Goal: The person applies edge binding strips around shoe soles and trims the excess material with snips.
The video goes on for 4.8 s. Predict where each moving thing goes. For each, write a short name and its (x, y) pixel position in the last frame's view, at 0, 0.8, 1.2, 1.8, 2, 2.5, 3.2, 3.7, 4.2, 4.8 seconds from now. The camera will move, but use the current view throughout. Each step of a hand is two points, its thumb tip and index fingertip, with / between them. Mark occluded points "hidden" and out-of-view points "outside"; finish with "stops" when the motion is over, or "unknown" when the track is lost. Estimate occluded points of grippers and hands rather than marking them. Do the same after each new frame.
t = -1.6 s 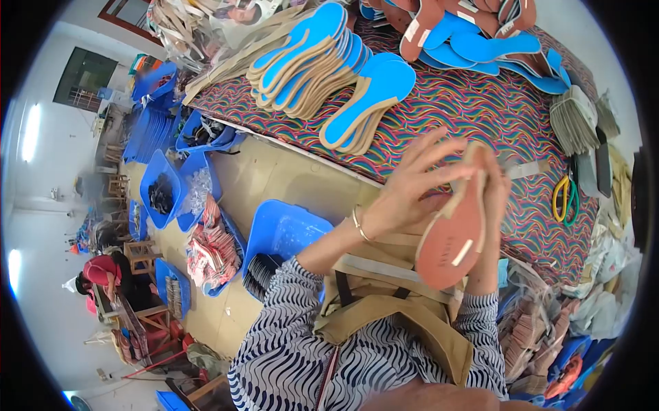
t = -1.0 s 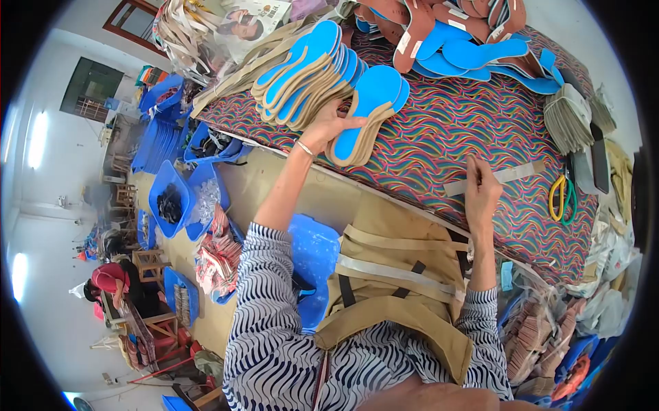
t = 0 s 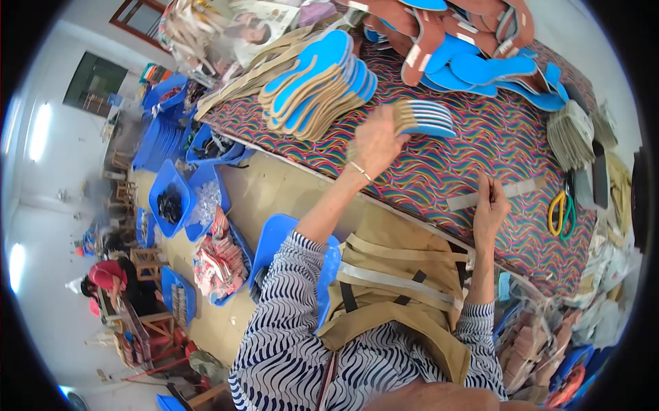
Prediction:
blue and brown insole with tan binding: (405, 107) (405, 116) (404, 115) (400, 117) (395, 115) (379, 119) (361, 111) (354, 105) (341, 96) (324, 88)
small stack of bound blue insoles: (405, 121) (405, 130) (405, 129) (401, 129) (397, 127) (381, 125) (367, 117) (359, 111) (346, 101) (329, 94)
large stack of bound blue insoles: (315, 86) (315, 86) (315, 86) (315, 86) (315, 86) (315, 86) (316, 85) (319, 85) (298, 85) (282, 71)
small metal snips: (491, 191) (425, 163) (427, 163) (422, 155) (419, 144) (415, 128) (380, 123) (361, 120) (343, 111) (339, 106)
left hand: (407, 137)/(393, 114) (409, 150)/(394, 112) (409, 154)/(397, 107) (409, 150)/(396, 116) (403, 144)/(391, 115) (383, 127)/(364, 126) (275, 67)/(269, 63) (299, 85)/(281, 67) (281, 78)/(274, 71) (298, 89)/(271, 62)
right hand: (482, 178)/(479, 178) (429, 156)/(420, 138) (431, 155)/(424, 142) (433, 153)/(419, 139) (431, 146)/(412, 127) (401, 126)/(405, 125) (363, 127)/(371, 130) (339, 122)/(351, 125) (321, 114)/(330, 111) (324, 109)/(330, 107)

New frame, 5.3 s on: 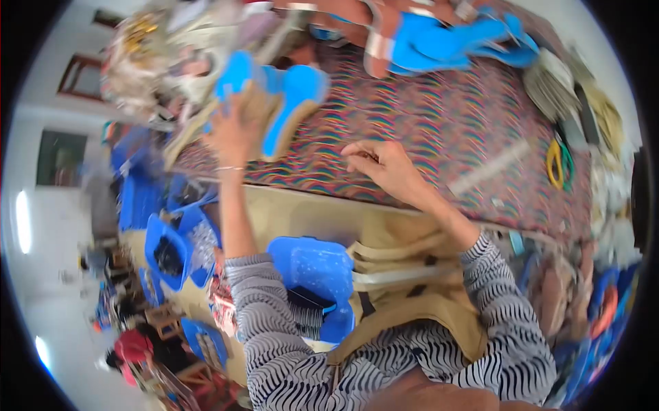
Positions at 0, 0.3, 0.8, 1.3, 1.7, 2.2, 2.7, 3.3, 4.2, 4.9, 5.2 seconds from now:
tan binding strip: (490, 167) (490, 167) (499, 175) (495, 190) (523, 193) (546, 206) (505, 195) (528, 214) (504, 212) (510, 205) (507, 204)
small metal snips: (382, 137) (431, 153) (501, 183) (531, 186) (554, 188) (570, 202) (562, 206) (552, 212) (522, 218) (520, 218) (511, 222)
blue and brown insole: hidden (455, 41) (455, 41) (455, 41) (455, 41) (421, 53) (464, 123) (439, 173) (480, 198) (488, 198) (486, 197)
blue and brown insole: hidden (430, 63) (430, 63) (430, 63) (430, 63) (455, 70) (499, 133) stops
left hand: (252, 124)/(233, 97) (381, 164)/(376, 149) (448, 186)/(447, 184) (496, 180)/(499, 185) (504, 117)/(491, 96) (435, 67)/(432, 64) (470, 149)/(475, 147) (434, 158)/(424, 138) (499, 188)/(488, 170) (510, 188)/(500, 168) (513, 188)/(504, 168)
right hand: (359, 157)/(354, 150) (491, 170)/(488, 163) (503, 185)/(504, 174) (504, 217)/(505, 210) (537, 182)/(537, 178) (560, 196)/(556, 190) (511, 178)/(508, 176) (537, 204)/(537, 194) (510, 205)/(512, 192) (506, 206)/(507, 194) (500, 211)/(497, 205)

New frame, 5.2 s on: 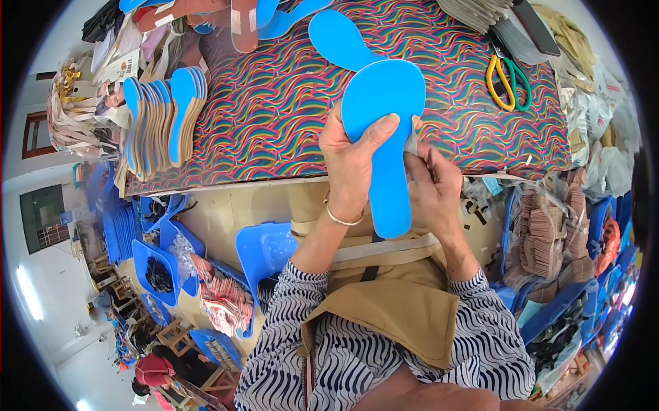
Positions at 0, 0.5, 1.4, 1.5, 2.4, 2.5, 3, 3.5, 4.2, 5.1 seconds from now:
tan binding strip: (412, 144) (423, 129) (417, 142) (425, 149) (395, 142) (395, 146) (400, 149) (426, 158) (405, 187) (366, 97)
small metal snips: (431, 166) (445, 155) (468, 167) (465, 150) (417, 182) (433, 187) (449, 183) (470, 176) hidden hidden
blue and brown insole: (386, 142) (393, 132) (392, 128) (402, 134) (352, 104) (341, 106) (328, 129) (368, 165) (375, 240) (385, 193)
left hand: (399, 120)/(384, 96) (395, 120)/(405, 100) (399, 133)/(413, 140) (410, 142)/(424, 148) (389, 115)/(387, 97) (374, 109)/(373, 89) (319, 111)/(338, 102) (414, 183)/(414, 135) (405, 242)/(412, 234) (386, 129)/(399, 134)
right hand: (409, 156)/(404, 149) (416, 149)/(416, 146) (436, 169)/(434, 155) (430, 150)/(427, 139) (421, 185)/(413, 153) (425, 184)/(421, 157) (423, 170)/(416, 160) (447, 169)/(438, 161) (492, 197)/(494, 183) (402, 191)/(403, 181)

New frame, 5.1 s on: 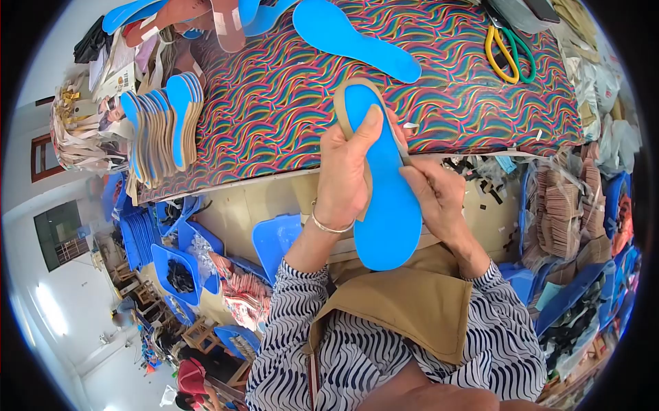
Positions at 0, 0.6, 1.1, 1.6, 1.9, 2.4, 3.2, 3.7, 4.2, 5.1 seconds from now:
tan binding strip: (353, 81) (319, 73) (317, 74) (317, 92) (331, 100) (318, 83) (390, 89) (402, 103) (406, 102) (391, 104)
small metal snips: hidden hidden (445, 185) (446, 170) (443, 166) (442, 164) (455, 113) (456, 104) (438, 145) (449, 153)
blue and brown insole: (383, 180) (371, 171) (370, 167) (375, 172) (385, 175) (378, 164) (401, 173) (407, 184) (417, 178) (406, 180)
left hand: (375, 112)/(392, 116) (357, 119)/(375, 119) (360, 122)/(379, 125) (392, 147)/(388, 140) (400, 141)/(390, 140) (396, 143)/(389, 134) (428, 167)/(420, 159) (436, 180)/(427, 175) (421, 159)/(419, 157) (423, 169)/(416, 162)
right hand: (403, 176)/(403, 165) (409, 175)/(408, 165) (417, 182)/(413, 192) (412, 183)/(418, 187) (411, 175)/(424, 181) (406, 178)/(410, 171) (424, 118)/(419, 118) (421, 109)/(417, 109) (427, 139)/(430, 124) (436, 140)/(438, 134)

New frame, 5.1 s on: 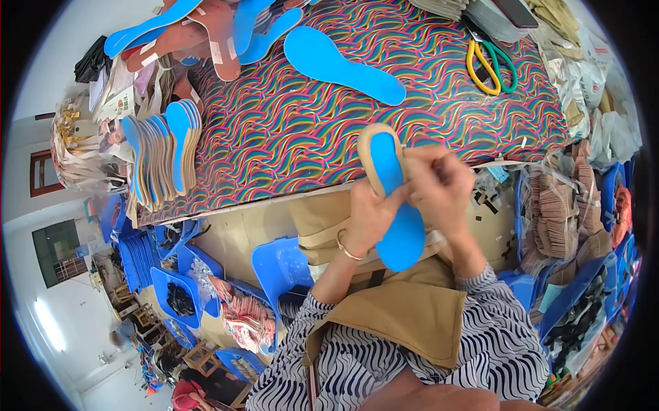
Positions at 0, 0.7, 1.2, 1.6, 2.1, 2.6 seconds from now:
tan binding strip: (377, 127) (392, 126) (346, 90) (299, 67) (255, 99) (243, 126)
small metal snips: (432, 170) (433, 131) (439, 172) (436, 151) (396, 175) (372, 193)
blue and brown insole: (394, 198) (398, 207) (381, 171) (345, 138) (305, 161) (289, 181)
left hand: (410, 187)/(403, 181) (421, 187)/(418, 193) (374, 135)/(382, 141) (329, 122)/(347, 90) (270, 168)/(303, 140) (248, 169)/(274, 149)
right hand: (419, 159)/(421, 153) (396, 145)/(393, 142) (405, 177)/(408, 178) (410, 149)/(409, 152) (363, 180)/(372, 186) (346, 198)/(359, 202)

